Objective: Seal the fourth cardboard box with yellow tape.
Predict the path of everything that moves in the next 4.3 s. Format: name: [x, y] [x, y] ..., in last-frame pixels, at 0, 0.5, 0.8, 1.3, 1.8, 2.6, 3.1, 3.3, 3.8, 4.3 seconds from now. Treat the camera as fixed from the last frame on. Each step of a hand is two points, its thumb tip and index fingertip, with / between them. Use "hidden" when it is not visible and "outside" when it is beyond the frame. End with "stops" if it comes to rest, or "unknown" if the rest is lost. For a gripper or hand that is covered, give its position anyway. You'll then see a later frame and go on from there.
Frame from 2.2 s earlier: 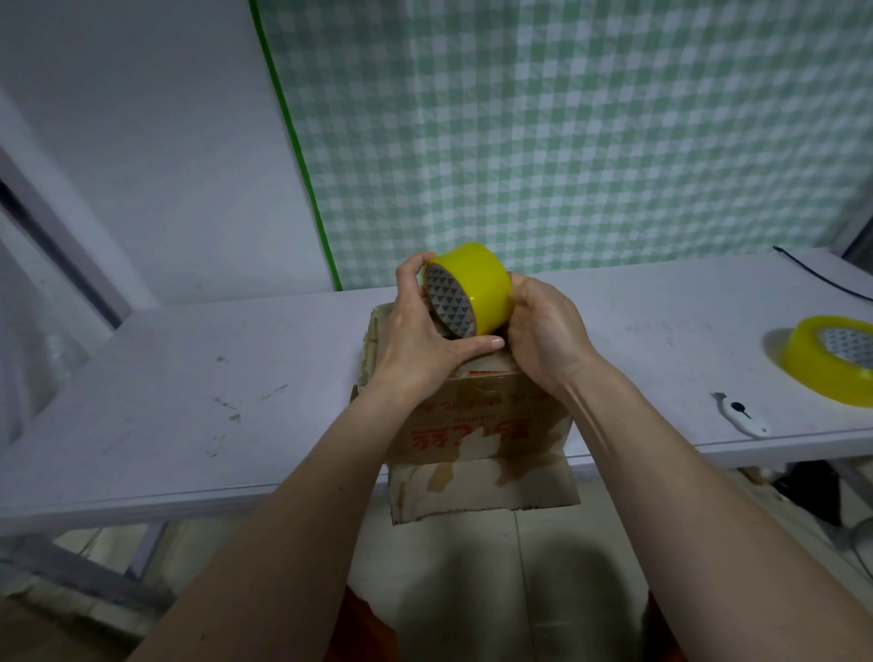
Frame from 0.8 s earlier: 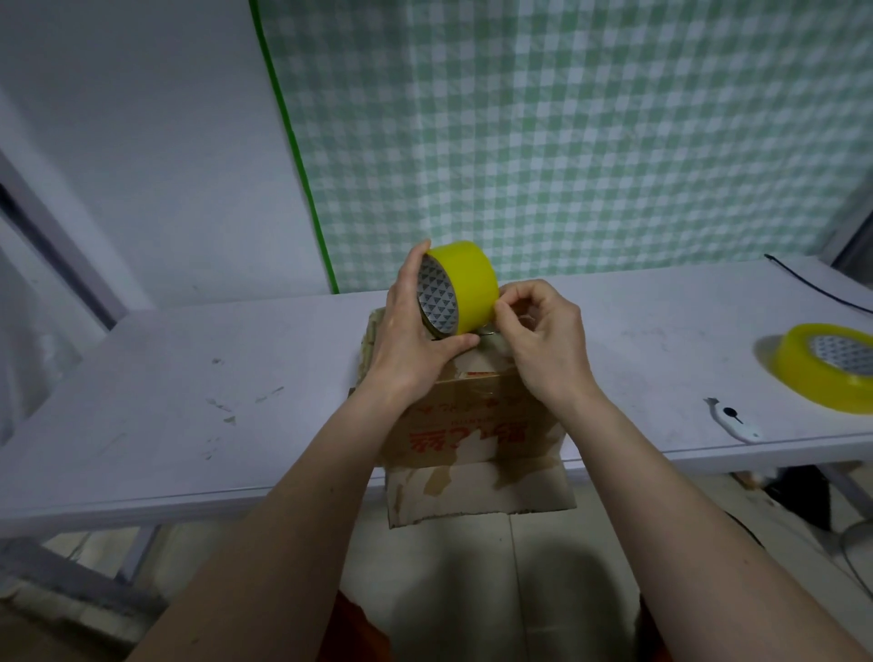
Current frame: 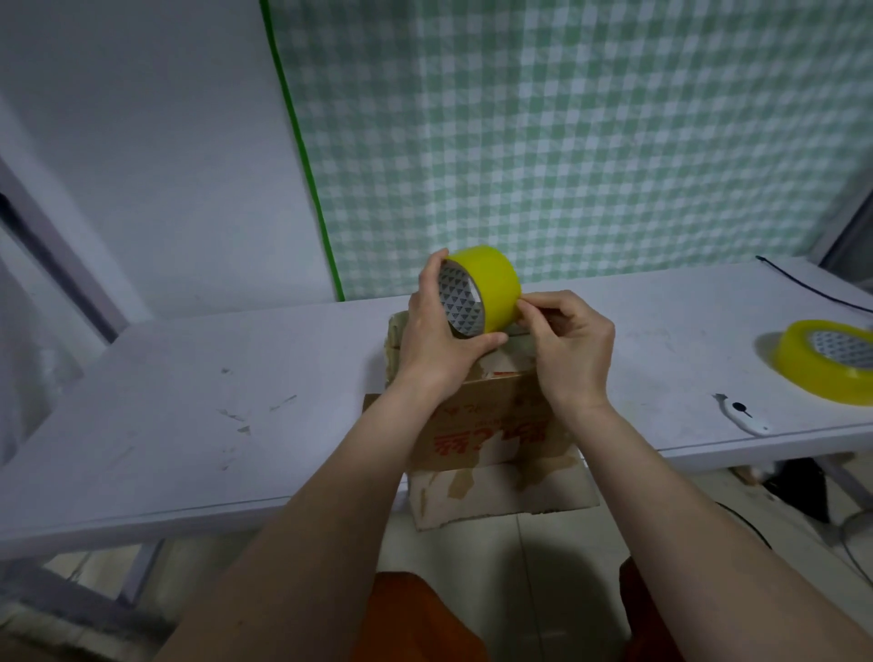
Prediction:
left hand: [506, 336]/[443, 249] [508, 340]/[446, 251] [504, 336]/[443, 249] [509, 335]/[451, 246] [509, 340]/[456, 250] [497, 314]/[453, 230] [488, 276]/[490, 268] [457, 245]/[462, 241] [405, 258]/[417, 262] [397, 287]/[403, 299]
right hand: [522, 305]/[520, 298] [523, 315]/[518, 313] [510, 309]/[524, 306] [521, 311]/[514, 308] [518, 330]/[514, 332] [512, 305]/[511, 303] [497, 330]/[544, 238] [473, 331]/[529, 255] [495, 291]/[510, 263] [490, 287]/[488, 273]

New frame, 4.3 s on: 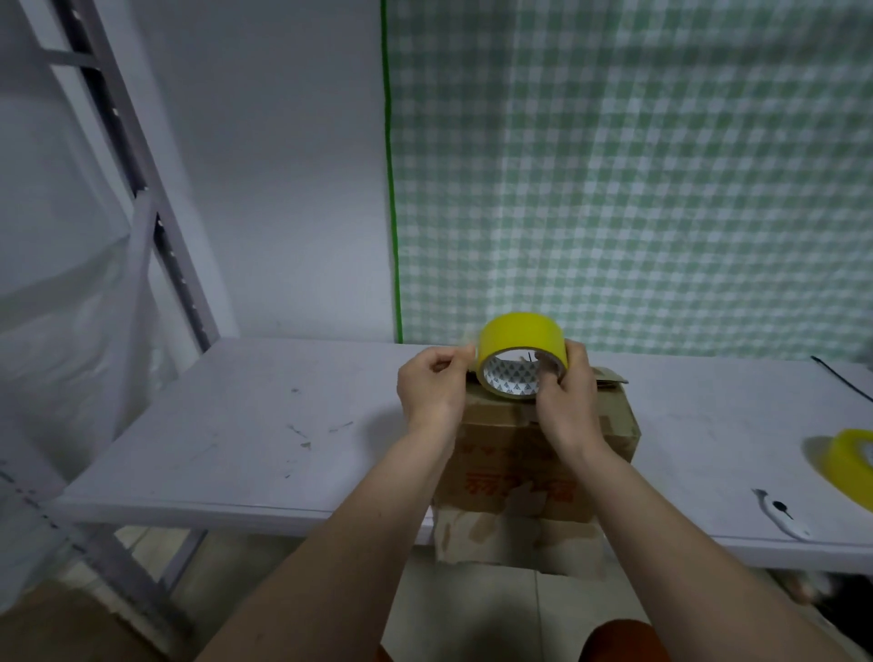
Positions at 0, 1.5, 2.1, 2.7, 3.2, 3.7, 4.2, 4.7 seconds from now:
small yellow tape roll: [521, 355] [492, 370] [495, 371] [533, 369] [530, 367] [575, 372] [570, 371] [612, 368]
left hand: [467, 345]/[471, 355] [428, 392]/[435, 416] [497, 423]/[468, 359] [503, 441]/[457, 364] [529, 448]/[483, 353] [532, 443]/[479, 350] [557, 447]/[509, 352] [555, 444]/[509, 352]
right hand: [545, 355]/[545, 343] [513, 353]/[510, 323] [511, 372]/[521, 336] [566, 366]/[554, 323] [560, 361]/[557, 350] [611, 364]/[595, 333] [595, 366]/[591, 358] [648, 365]/[634, 340]

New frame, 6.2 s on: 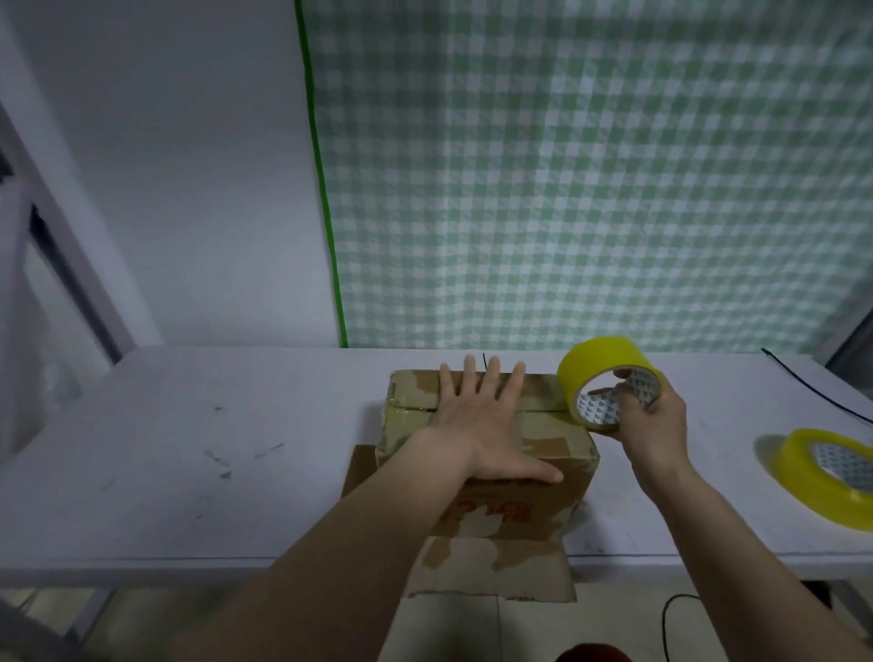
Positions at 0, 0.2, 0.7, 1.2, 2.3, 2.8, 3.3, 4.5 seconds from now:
small yellow tape roll: [608, 384] [599, 380] [626, 405] [622, 453] [514, 528] [523, 526] [523, 526] [496, 521]
worn brown cardboard box: [487, 461] [487, 461] [487, 461] [477, 439] [473, 405] [491, 412] stops
small white box cutter: [739, 527] [739, 527] [739, 527] [739, 527] [739, 527] [739, 527] [698, 521] [597, 475]
left hand: [562, 477]/[522, 358] [555, 472]/[511, 365] [555, 471]/[506, 365] [519, 450]/[566, 414] [470, 442]/[512, 398] [562, 442]/[513, 416] [524, 452]/[492, 401] [490, 459]/[485, 462]
right hand: [624, 386]/[614, 373] [623, 381]/[611, 366] [661, 405]/[647, 385] [640, 477]/[639, 464] [506, 517]/[506, 540] [640, 489]/[641, 496] [699, 523]/[711, 501] [587, 473]/[589, 464]

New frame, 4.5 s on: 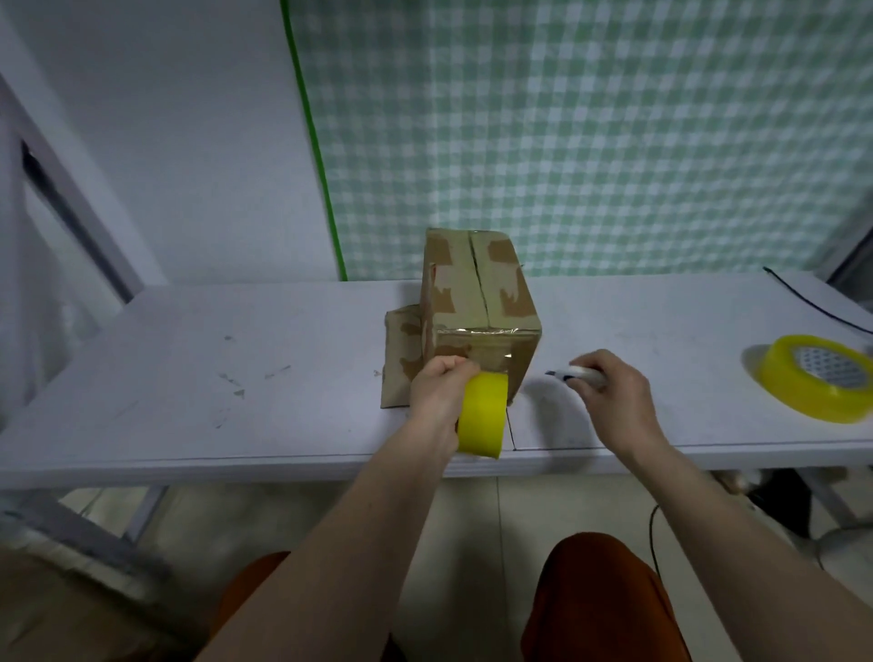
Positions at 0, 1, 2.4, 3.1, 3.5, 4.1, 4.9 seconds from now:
small yellow tape roll: [482, 414] [317, 386] [315, 400] stops
worn brown cardboard box: [477, 314] [476, 319] [476, 316] [487, 341] [481, 340] [490, 342] [491, 338]
left hand: [478, 364]/[473, 366] [350, 358]/[350, 364] [462, 334]/[466, 300] [493, 363]/[462, 296] [484, 372]/[449, 288] [471, 374]/[450, 312] [464, 428]/[423, 345]
right hand: [571, 376]/[573, 368] [483, 341]/[482, 308] [492, 344]/[493, 309] [506, 333]/[503, 346] [476, 318]/[470, 303] [446, 248]/[471, 264] [472, 382]/[472, 308]

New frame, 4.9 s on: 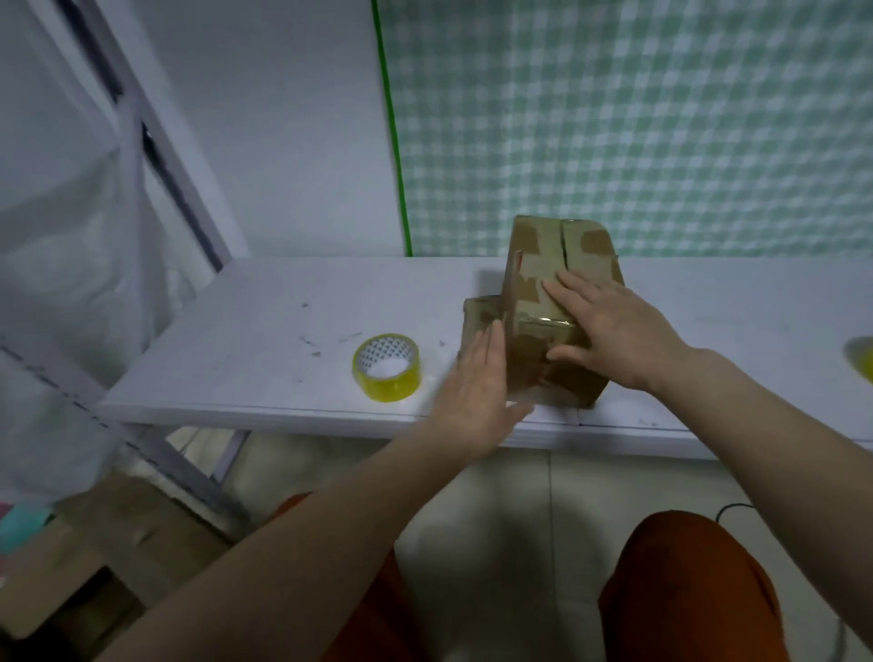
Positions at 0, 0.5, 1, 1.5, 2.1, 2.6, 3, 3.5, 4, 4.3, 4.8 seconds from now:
small yellow tape roll: [387, 367] [382, 365] [381, 363] [417, 390] [463, 356] [568, 343] [608, 369] [706, 311] [663, 298] [646, 295] [685, 304]
left hand: [531, 397]/[493, 313] [385, 413]/[378, 365] [408, 376]/[396, 328] [415, 369]/[419, 353] [445, 302]/[442, 308] [492, 320]/[493, 319] [538, 358]/[544, 355] [540, 277]/[539, 290] [518, 304]/[519, 318] [499, 323]/[468, 321] [546, 369]/[537, 290]
right hand: [543, 351]/[545, 278] [431, 392]/[431, 345] [427, 370]/[421, 375] [448, 359]/[433, 362] [502, 409]/[491, 336] [575, 315]/[573, 295] [619, 364]/[619, 330] [749, 343]/[746, 282] [721, 301]/[707, 237] [668, 302]/[658, 276] [741, 320]/[723, 268]

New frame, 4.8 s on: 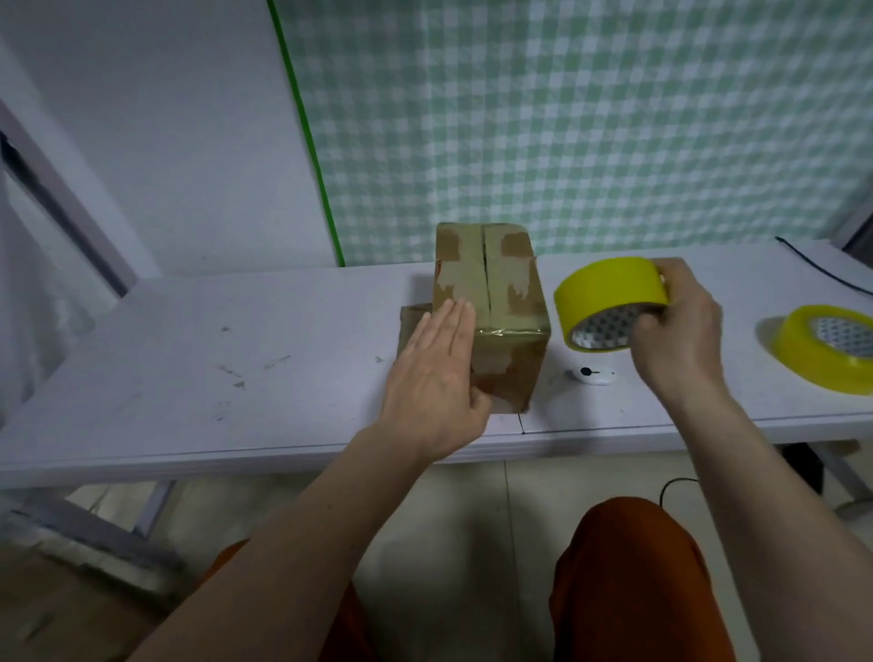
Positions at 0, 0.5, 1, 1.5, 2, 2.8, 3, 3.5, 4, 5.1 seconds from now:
small yellow tape roll: [611, 304] [592, 339] [609, 366] [633, 365] [611, 325] [618, 273] [620, 273] [603, 227] [495, 185] [421, 232]
worn brown cardboard box: [488, 317] [484, 312] [484, 312] [485, 319] [453, 353] [443, 362] stops
small white box cutter: [593, 374] [593, 374] [593, 374] [593, 374] [593, 374] [620, 361] [620, 326] [614, 371] hidden [611, 368]
left hand: [482, 383]/[467, 300] [510, 387]/[501, 322] [538, 390]/[534, 306] [636, 306]/[600, 302] [624, 333]/[600, 336] [606, 289]/[595, 294] [608, 289]/[599, 293] [600, 257]/[587, 256] [499, 250]/[482, 233] [444, 284]/[416, 277]
right hand: [662, 319]/[642, 268] [628, 347]/[617, 317] [651, 378]/[632, 333] [666, 375]/[661, 342] [641, 343]/[630, 300] [618, 365]/[606, 367] [613, 329]/[607, 329] [608, 371]/[617, 386] [611, 325]/[618, 302] [577, 348]/[563, 342]

